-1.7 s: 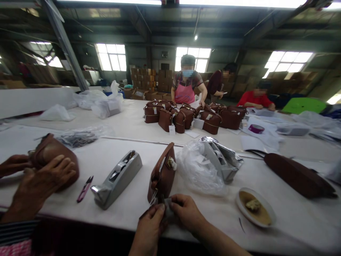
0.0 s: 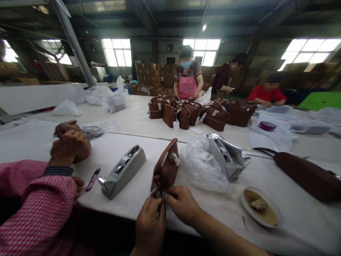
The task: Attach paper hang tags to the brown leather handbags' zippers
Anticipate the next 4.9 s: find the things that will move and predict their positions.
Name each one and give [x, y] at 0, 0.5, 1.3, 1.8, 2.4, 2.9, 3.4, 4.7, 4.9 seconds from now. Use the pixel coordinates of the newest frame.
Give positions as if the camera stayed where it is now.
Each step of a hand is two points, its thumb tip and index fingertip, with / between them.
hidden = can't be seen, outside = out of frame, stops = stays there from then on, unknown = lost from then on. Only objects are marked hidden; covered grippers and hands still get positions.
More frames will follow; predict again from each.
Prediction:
left hand: [164, 203]/[166, 205] [159, 200]/[161, 197] [168, 196]/[168, 198] [169, 196]/[168, 199] [165, 196]/[166, 196] [168, 197]/[167, 199] unknown
right hand: [165, 196]/[164, 205] [166, 194]/[165, 203] [170, 197]/[168, 202] [172, 194]/[170, 201] [169, 195]/[166, 203] [170, 196]/[167, 203] [167, 196]/[169, 197] [166, 194]/[165, 198] [181, 190]/[177, 193]

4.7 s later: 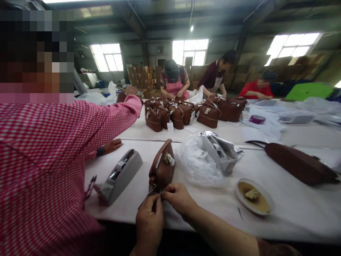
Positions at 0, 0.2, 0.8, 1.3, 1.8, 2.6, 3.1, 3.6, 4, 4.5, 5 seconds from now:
right hand: [162, 195]/[162, 198] [176, 189]/[173, 192] [233, 151]/[234, 157] [237, 161]/[235, 165] [238, 166]/[237, 170] [163, 196]/[164, 205] [162, 195]/[164, 202] [163, 196]/[163, 201] [167, 200]/[163, 204] [164, 197]/[163, 201] [161, 194]/[167, 198]

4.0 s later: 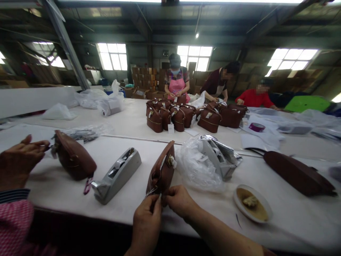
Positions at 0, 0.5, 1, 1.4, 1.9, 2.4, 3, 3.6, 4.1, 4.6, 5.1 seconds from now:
right hand: [166, 201]/[161, 205] [162, 198]/[161, 201] [160, 194]/[165, 199] [162, 195]/[161, 201] [158, 193]/[162, 198] [160, 194]/[163, 199] [160, 194]/[164, 199] [159, 194]/[162, 199] [161, 192]/[163, 200] [164, 197]/[161, 202] [165, 196]/[161, 202]

